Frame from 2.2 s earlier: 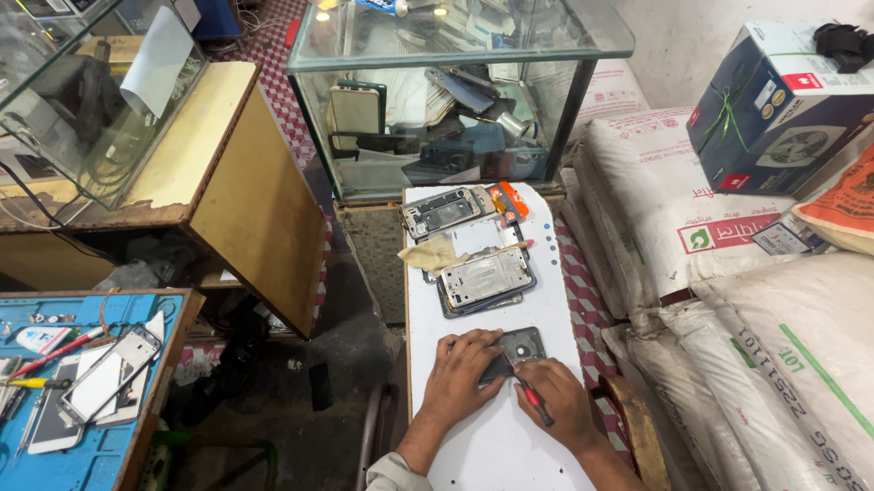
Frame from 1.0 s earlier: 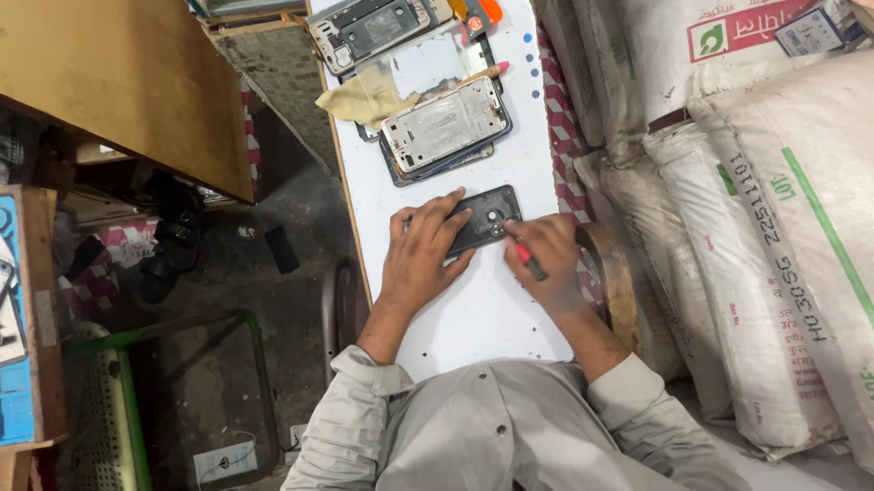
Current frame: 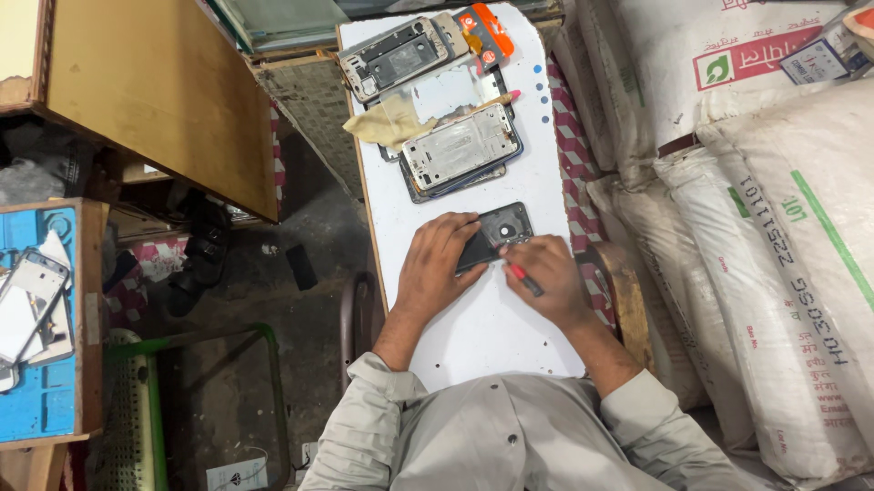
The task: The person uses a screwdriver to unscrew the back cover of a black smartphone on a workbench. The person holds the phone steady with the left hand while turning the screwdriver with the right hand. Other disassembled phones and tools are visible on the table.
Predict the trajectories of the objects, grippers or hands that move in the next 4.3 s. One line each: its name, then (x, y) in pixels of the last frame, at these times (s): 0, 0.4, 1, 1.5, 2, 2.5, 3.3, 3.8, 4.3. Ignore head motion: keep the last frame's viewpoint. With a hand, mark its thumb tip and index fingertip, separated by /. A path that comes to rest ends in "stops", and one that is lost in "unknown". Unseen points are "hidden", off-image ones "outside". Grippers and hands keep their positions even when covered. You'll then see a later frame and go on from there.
red and black screwdriver: (513, 269) (508, 268) (525, 258) (529, 258) (528, 257) (522, 266) (520, 267) (525, 262) (531, 257)

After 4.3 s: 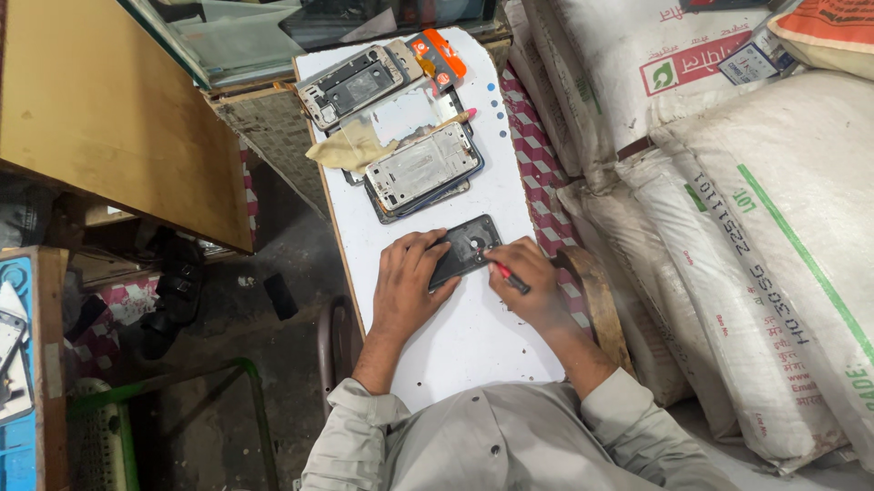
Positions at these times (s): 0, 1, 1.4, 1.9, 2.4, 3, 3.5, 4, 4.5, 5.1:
red and black screwdriver: (501, 269) (503, 269) (494, 277) (500, 272) (502, 271) (497, 281) (498, 287) (504, 282) (508, 292) (517, 284)
right hand: (490, 273)/(486, 257) (490, 272)/(487, 258) (487, 274)/(483, 259) (488, 272)/(484, 257) (489, 275)/(485, 259) (491, 278)/(487, 263) (492, 282)/(490, 270) (494, 282)/(491, 270) (502, 284)/(497, 277) (508, 278)/(504, 270)

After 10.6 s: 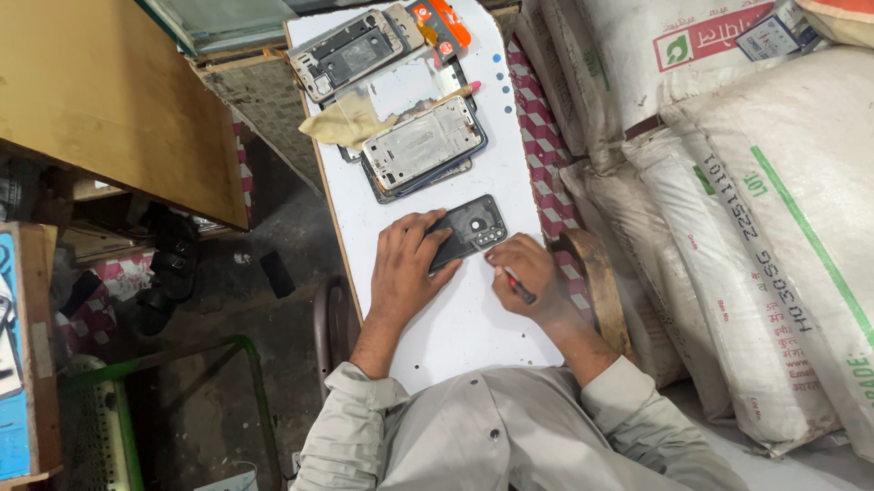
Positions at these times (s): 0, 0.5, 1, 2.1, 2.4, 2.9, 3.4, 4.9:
black smartphone: (457, 230) (460, 232) (460, 233) (460, 230) (460, 230) (460, 229) (462, 233) (466, 255)

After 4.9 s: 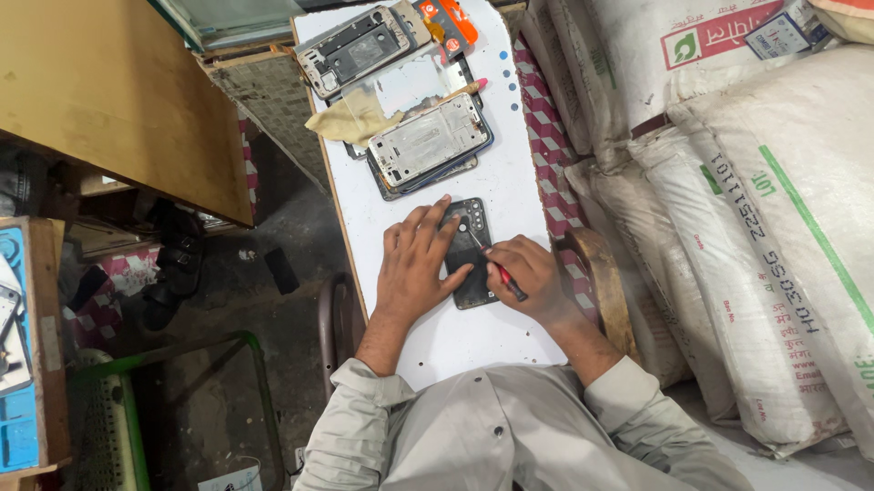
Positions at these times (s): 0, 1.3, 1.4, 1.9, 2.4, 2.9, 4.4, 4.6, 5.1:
red and black screwdriver: (498, 269) (505, 265) (504, 261) (503, 259) (504, 265) (503, 264) (508, 258) stops

